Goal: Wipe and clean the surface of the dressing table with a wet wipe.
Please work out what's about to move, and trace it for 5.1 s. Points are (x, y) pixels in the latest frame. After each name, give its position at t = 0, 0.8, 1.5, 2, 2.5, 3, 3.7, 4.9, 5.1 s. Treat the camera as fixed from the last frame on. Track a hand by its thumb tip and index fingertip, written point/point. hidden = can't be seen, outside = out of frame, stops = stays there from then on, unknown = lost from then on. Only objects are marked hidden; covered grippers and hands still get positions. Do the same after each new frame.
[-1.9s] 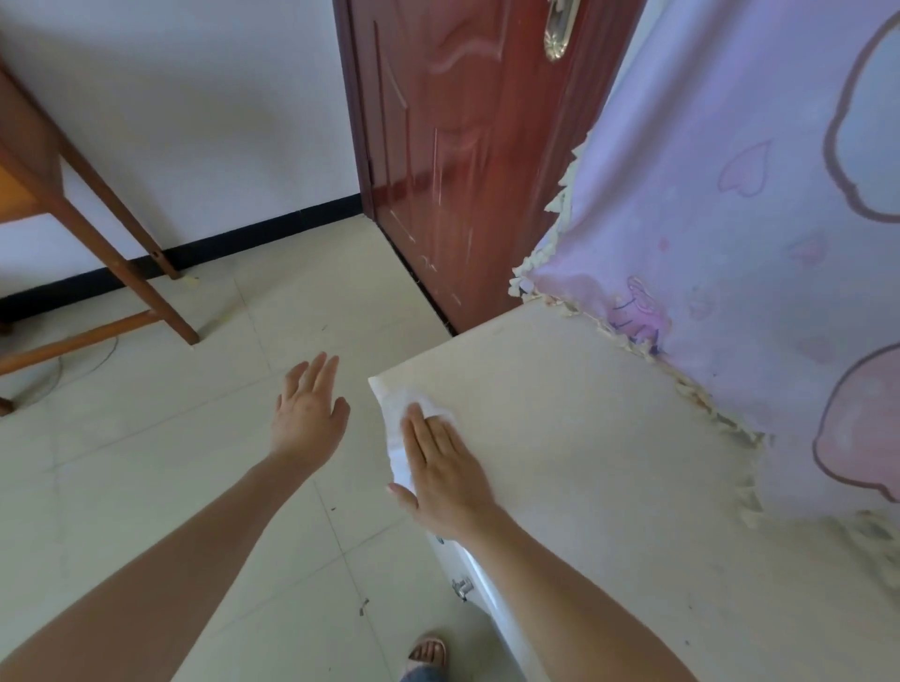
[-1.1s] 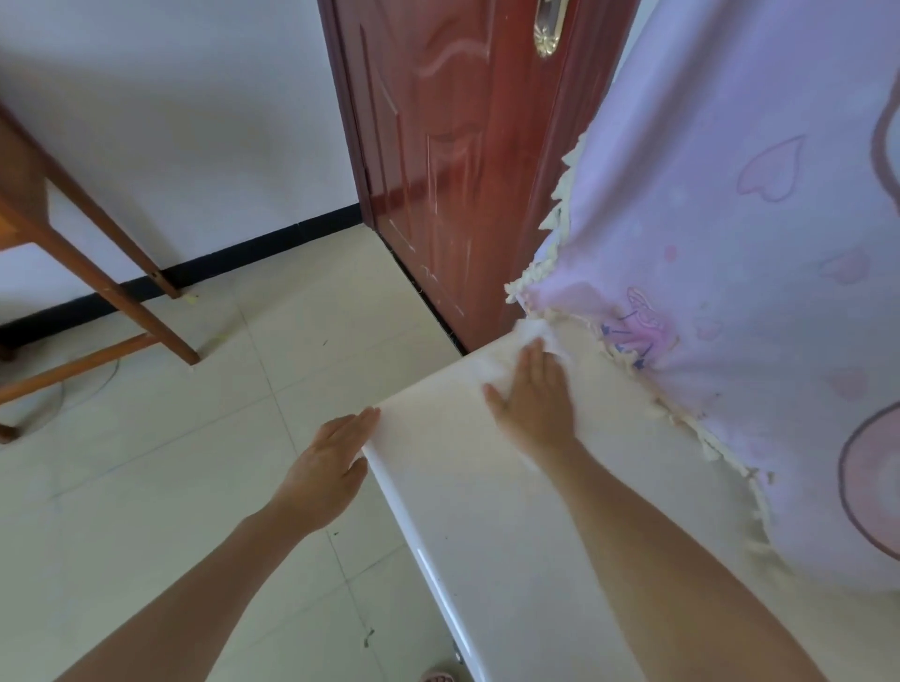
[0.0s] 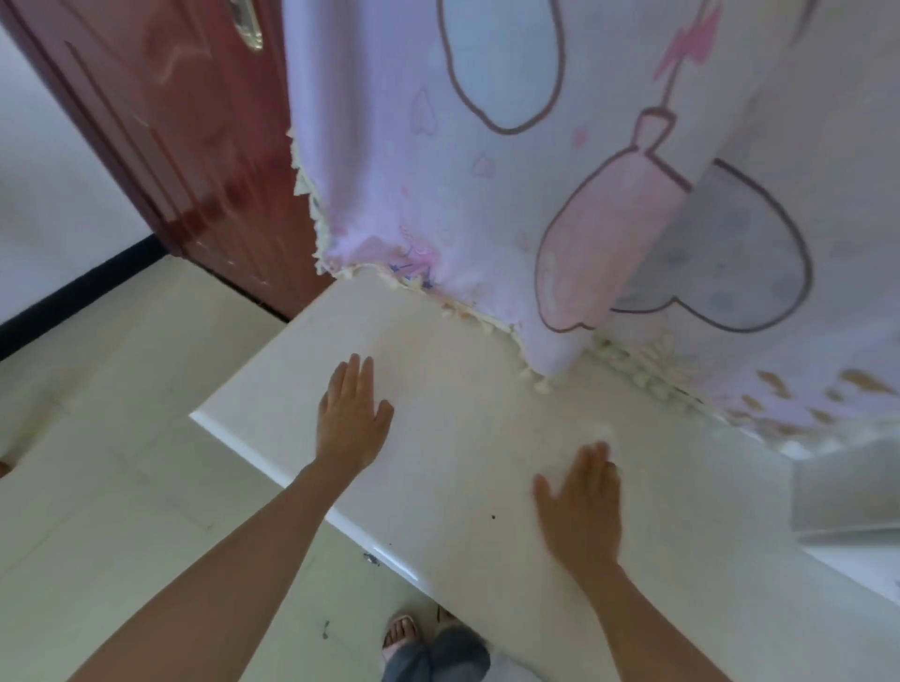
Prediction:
white wet wipe: (588, 450) (408, 440) outside outside (660, 556) (320, 383) (354, 434) outside hidden
left hand: (382, 396)/(361, 353) (296, 465)/(281, 428) (608, 631)/(593, 579) outside (436, 589)/(419, 539) (209, 446)/(196, 422) (256, 469)/(235, 435) unknown
right hand: (539, 473)/(593, 453) (369, 489)/(414, 433) outside outside (617, 591)/(675, 549) (287, 447)/(327, 396) (324, 490)/(355, 429) outside unknown

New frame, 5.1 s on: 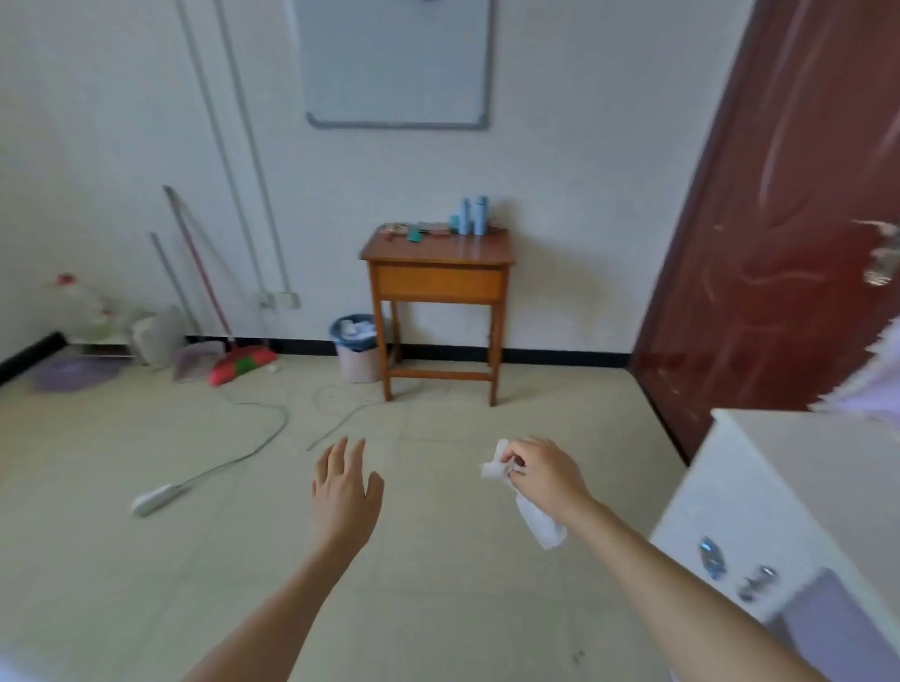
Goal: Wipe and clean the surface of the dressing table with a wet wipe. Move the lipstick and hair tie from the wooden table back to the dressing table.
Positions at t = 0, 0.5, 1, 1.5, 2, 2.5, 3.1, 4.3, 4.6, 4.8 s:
white wet wipe: (523, 498) (400, 418) (383, 350) (351, 318) (350, 309) (345, 293) (351, 305) stops
left hand: (370, 467)/(356, 433) (210, 440)/(187, 410) (248, 323)/(232, 303) (230, 304)/(219, 293) (255, 283)/(252, 277) (278, 249)/(275, 245) (289, 240)/(289, 238) (339, 222)/(345, 221) (348, 228)/(353, 227) (357, 229)/(360, 228)
right hand: (515, 466)/(500, 461) (363, 385)/(349, 381) (359, 301)/(344, 306) (334, 281)/(314, 272) (325, 268)/(318, 263) (326, 250)/(324, 252) (332, 254)/(330, 250) (366, 227)/(373, 221) (374, 226)/(380, 221) (382, 227)/(387, 222)

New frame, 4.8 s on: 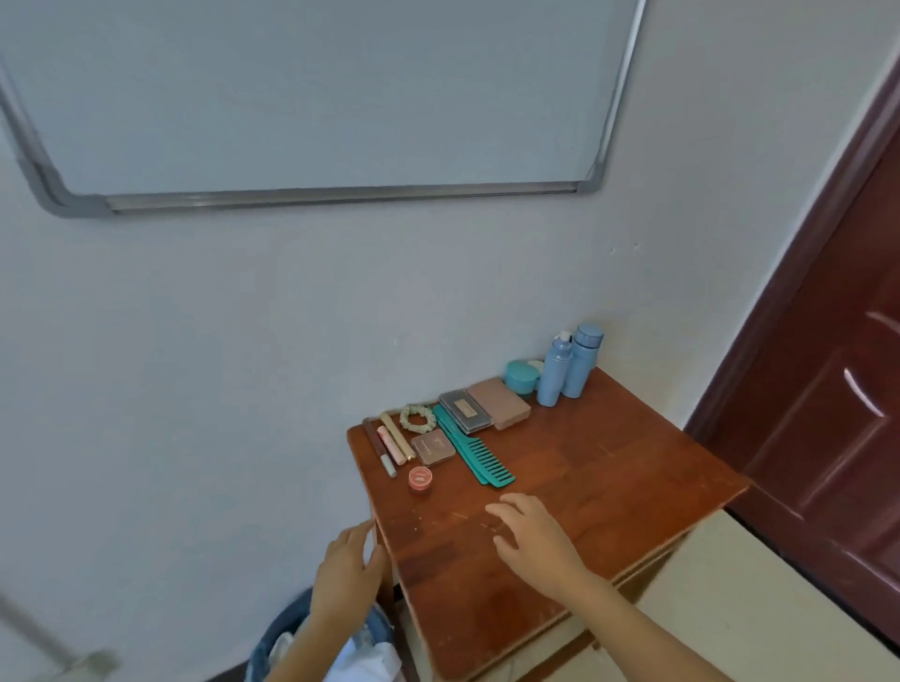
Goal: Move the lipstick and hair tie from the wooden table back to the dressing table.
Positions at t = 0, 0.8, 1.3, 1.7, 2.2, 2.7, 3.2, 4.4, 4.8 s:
brown and pink lipstick tubes: (384, 446) (384, 446) (384, 446) (384, 446) (381, 440) (381, 443) (380, 446) (448, 452) (676, 611)
gold lipstick tube: (398, 436) (398, 436) (398, 436) (398, 436) (404, 436) (409, 424) (422, 432) (521, 464) outside
pale green scrunchie hair tie: (418, 418) (418, 418) (418, 418) (418, 418) (416, 410) (415, 413) (422, 421) (538, 464) outside
left hand: (378, 535)/(373, 513) (364, 496)/(350, 491) (382, 455)/(374, 454) (381, 455)/(364, 453) (383, 447)/(373, 453) (380, 458)/(371, 458) (383, 462)/(376, 461) (449, 464)/(450, 466) (669, 634)/(659, 652)
right hand: (490, 528)/(481, 492) (459, 474)/(446, 451) (425, 436)/(417, 417) (391, 439)/(399, 414) (397, 441)/(391, 416) (416, 426)/(402, 395) (431, 436)/(411, 411) (523, 478)/(519, 452) outside

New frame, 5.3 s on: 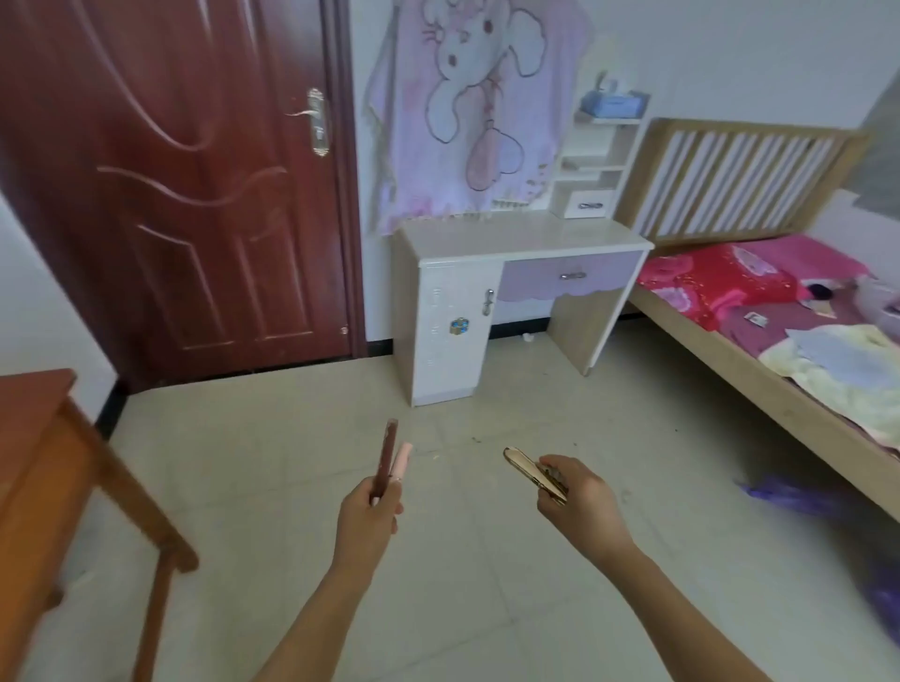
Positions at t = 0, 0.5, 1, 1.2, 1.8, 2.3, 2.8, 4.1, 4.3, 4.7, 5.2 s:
brown and pink lipstick tubes: (391, 461) (439, 362) (454, 289) (458, 281) (463, 244) (434, 217) (422, 216) (422, 222) (423, 221) (424, 219) (428, 213)
gold lipstick tube: (534, 472) (588, 386) (556, 304) (552, 288) (526, 241) (480, 217) (458, 219) (431, 221) stops
pale green scrunchie hair tie: (554, 474) (603, 387) (567, 305) (561, 290) (532, 242) (485, 218) (463, 218) (435, 211) (437, 212) (437, 208) (446, 197)
left hand: (395, 482)/(401, 492) (441, 377)/(447, 380) (454, 302)/(461, 305) (458, 293)/(464, 295) (465, 255)/(471, 258) (436, 226)/(440, 228) (424, 224)/(428, 225) (422, 227)/(415, 231) (422, 228)/(418, 228) (424, 227)/(418, 227) (424, 226)/(416, 218)
right hand: (546, 496)/(537, 470) (595, 398)/(588, 380) (562, 312)/(557, 305) (557, 297)/(552, 290) (530, 248)/(525, 245) (482, 223)/(479, 220) (462, 223)/(457, 222) (437, 224)/(426, 218) (441, 226)/(428, 221) (444, 224)/(431, 217) (440, 209)/(434, 197)

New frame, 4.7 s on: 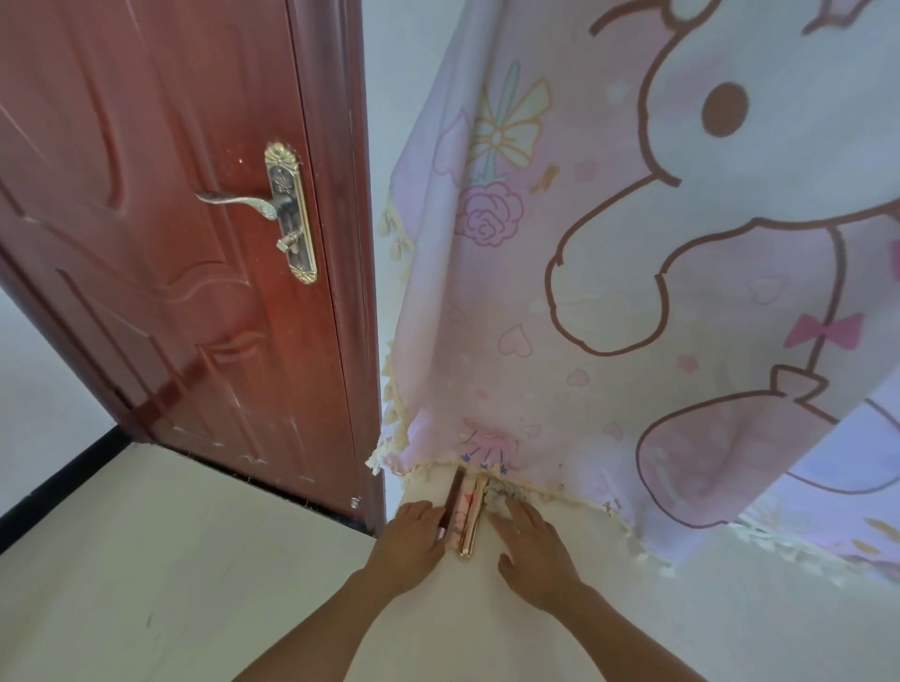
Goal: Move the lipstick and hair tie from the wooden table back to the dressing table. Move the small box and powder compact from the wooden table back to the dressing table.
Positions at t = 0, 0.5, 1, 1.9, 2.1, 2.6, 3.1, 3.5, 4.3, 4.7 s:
left hand: (442, 529)/(444, 504) (400, 578)/(395, 537) outside/(92, 644) unknown
right hand: (500, 545)/(485, 497) (481, 537)/(490, 484) (275, 618)/(290, 553) unknown

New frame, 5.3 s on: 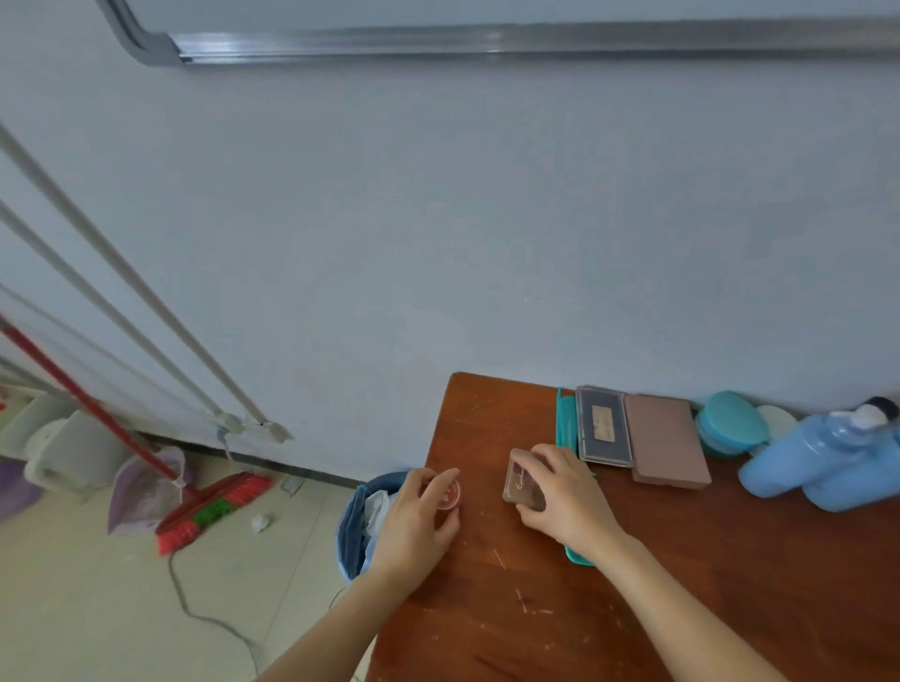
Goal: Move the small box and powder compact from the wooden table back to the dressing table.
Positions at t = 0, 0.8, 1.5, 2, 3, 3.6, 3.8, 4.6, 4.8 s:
small round pink box: (447, 494) outside hidden hidden hidden hidden hidden hidden hidden
square pink-brown powder compact: (526, 480) outside hidden hidden hidden hidden hidden hidden hidden
left hand: (456, 503)/(456, 463) outside unknown
right hand: (512, 501)/(507, 445) outside unknown

